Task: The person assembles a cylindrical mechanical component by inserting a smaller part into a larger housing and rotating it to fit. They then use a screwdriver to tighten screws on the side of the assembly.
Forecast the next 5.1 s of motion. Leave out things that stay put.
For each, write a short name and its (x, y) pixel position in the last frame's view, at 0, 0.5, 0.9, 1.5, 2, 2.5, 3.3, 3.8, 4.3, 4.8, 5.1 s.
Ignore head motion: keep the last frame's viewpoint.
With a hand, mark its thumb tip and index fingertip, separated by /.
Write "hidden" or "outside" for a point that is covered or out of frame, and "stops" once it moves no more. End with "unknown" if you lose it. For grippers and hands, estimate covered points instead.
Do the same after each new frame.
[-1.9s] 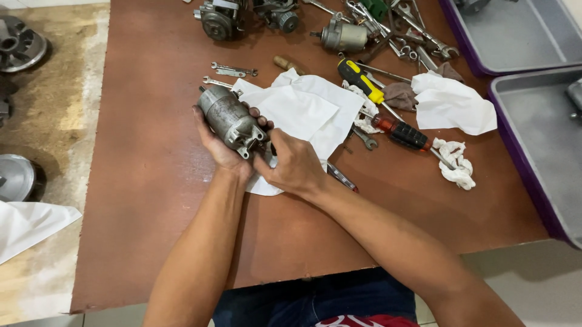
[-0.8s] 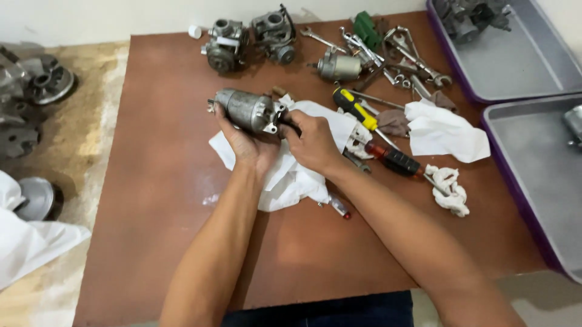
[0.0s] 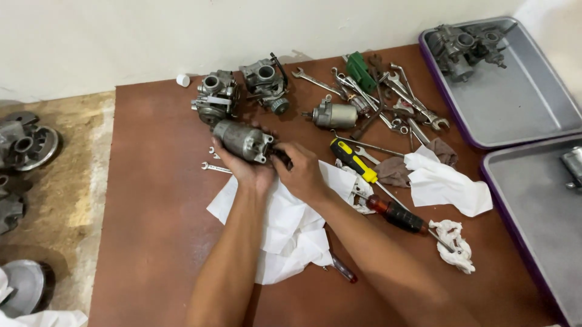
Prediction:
right hand: (272, 156)/(273, 147) (266, 151)/(269, 144) (264, 149)/(273, 151) (266, 152)/(276, 157) (268, 153)/(278, 156) (265, 156)/(278, 158) stops

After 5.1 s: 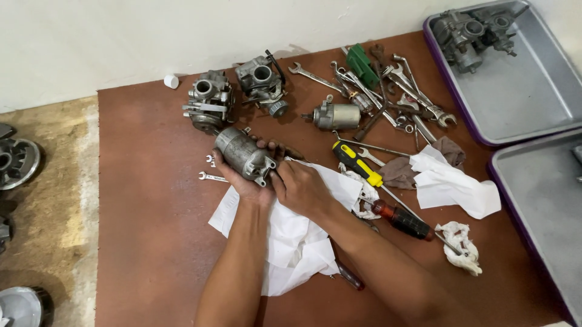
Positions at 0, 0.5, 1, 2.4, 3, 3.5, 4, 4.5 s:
grey cylindrical starter motor: (244, 155) (244, 156) (246, 154) (208, 157) (118, 174) (128, 168) (153, 158) (170, 154)
small dark wrench: hidden hidden hidden hidden (227, 160) (234, 169) (217, 160) (212, 145)
short black hand tool: (276, 176) (279, 177) (282, 177) (258, 180) hidden hidden hidden hidden
left hand: (213, 151)/(253, 135) (213, 153)/(253, 137) (214, 152)/(255, 137) (173, 163)/(214, 133) (90, 192)/(111, 154) (100, 184)/(121, 148) (123, 168)/(151, 135) (137, 164)/(170, 131)
right hand: (270, 172)/(282, 177) (270, 174)/(284, 176) (272, 175)/(285, 177) (261, 193)/(263, 180) (249, 158)/(247, 150) (255, 172)/(253, 164) (236, 149)/(230, 148) (229, 127)/(227, 128)

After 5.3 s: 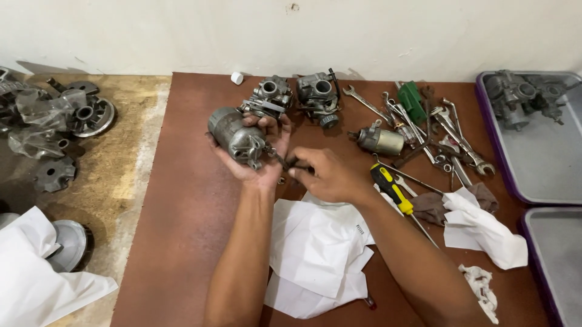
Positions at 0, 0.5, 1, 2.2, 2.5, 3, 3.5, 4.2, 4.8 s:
grey cylindrical starter motor: (236, 136) (245, 137) (249, 136) (257, 134) (260, 135) (254, 134) (259, 136) (257, 134) (263, 135)
small dark wrench: (285, 163) (299, 124) (287, 122) (308, 146) (307, 150) (307, 156) (304, 150) (308, 153) (311, 153)
left hand: (207, 136)/(242, 117) (218, 137)/(251, 117) (222, 136)/(256, 117) (230, 137)/(267, 112) (230, 132)/(268, 113) (223, 136)/(262, 113) (233, 137)/(269, 118) (224, 134)/(264, 111) (231, 133)/(272, 115)
right hand: (293, 172)/(289, 171) (295, 137)/(293, 132) (281, 137)/(282, 134) (302, 152)/(314, 144) (306, 153)/(302, 148) (302, 164)/(298, 156) (298, 152)/(305, 146) (296, 157)/(295, 153) (302, 141)/(315, 147)

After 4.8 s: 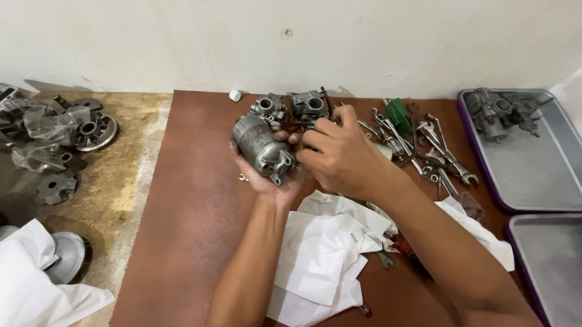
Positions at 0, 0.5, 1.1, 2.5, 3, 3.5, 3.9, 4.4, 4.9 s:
grey cylindrical starter motor: (262, 148) (265, 148) (267, 148) (269, 147) (266, 145) (270, 146) (270, 147) (278, 147) (275, 148)
small dark wrench: (307, 164) (309, 164) (309, 163) hidden (322, 167) (317, 168) (328, 169) (324, 166) (320, 164)
left hand: (231, 146)/(270, 130) (232, 145)/(276, 129) (236, 145)/(276, 127) (235, 142)/(279, 127) (234, 140)/(277, 124) (237, 141)/(279, 125) (237, 143)/(279, 128) (242, 139)/(288, 127) (240, 140)/(286, 128)
right hand: (298, 152)/(310, 158) (303, 164)/(314, 161) (305, 164)/(310, 160) (307, 164)/(315, 160) (309, 170)/(313, 167) (308, 168)/(313, 165) (325, 172)/(322, 171) (318, 159)/(325, 157) (314, 166)/(315, 163)

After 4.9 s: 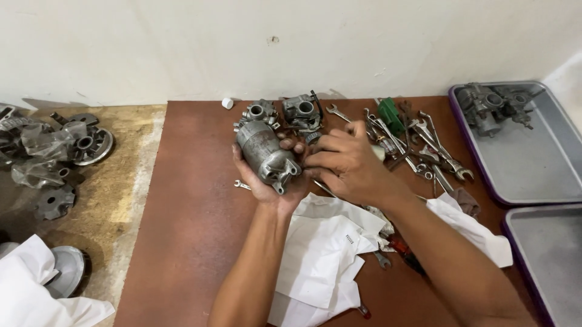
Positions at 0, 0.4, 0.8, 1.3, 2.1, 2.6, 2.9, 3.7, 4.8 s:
small dark wrench: (310, 168) (316, 178) (316, 171) (316, 172) (316, 175) (311, 192) (319, 190) (320, 171) (327, 177)
left hand: (231, 148)/(276, 134) (226, 146)/(270, 129) (232, 145)/(281, 131) (233, 145)/(282, 131) (227, 149)/(275, 133) (219, 147)/(271, 129) (222, 145)/(277, 127) (236, 145)/(285, 132) (229, 146)/(276, 132)
right hand: (304, 171)/(305, 168) (304, 178)/(301, 176) (319, 163)/(317, 166) (316, 158)/(319, 168) (298, 182)/(315, 168) (301, 176)/(314, 185) (303, 181)/(309, 188) (314, 177)/(316, 171) (319, 181)/(318, 178)

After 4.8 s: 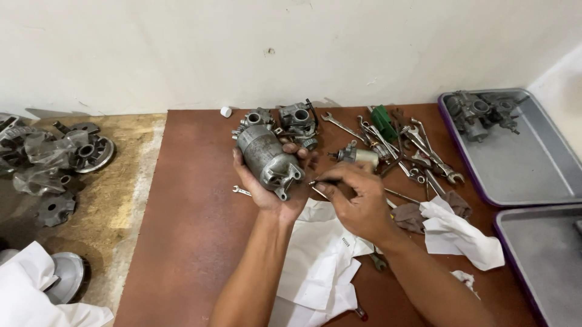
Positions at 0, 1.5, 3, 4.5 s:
grey cylindrical starter motor: (267, 159) (284, 160) (313, 156) (316, 156)
small dark wrench: (326, 182) (348, 180) (367, 186) (363, 181)
left hand: (231, 152)/(277, 139) (247, 147)/(300, 139) (283, 137)/(324, 142) (282, 135)/(322, 140)
right hand: (318, 186)/(317, 182) (337, 180)/(336, 176) (350, 185)/(357, 182) (349, 183)/(356, 177)

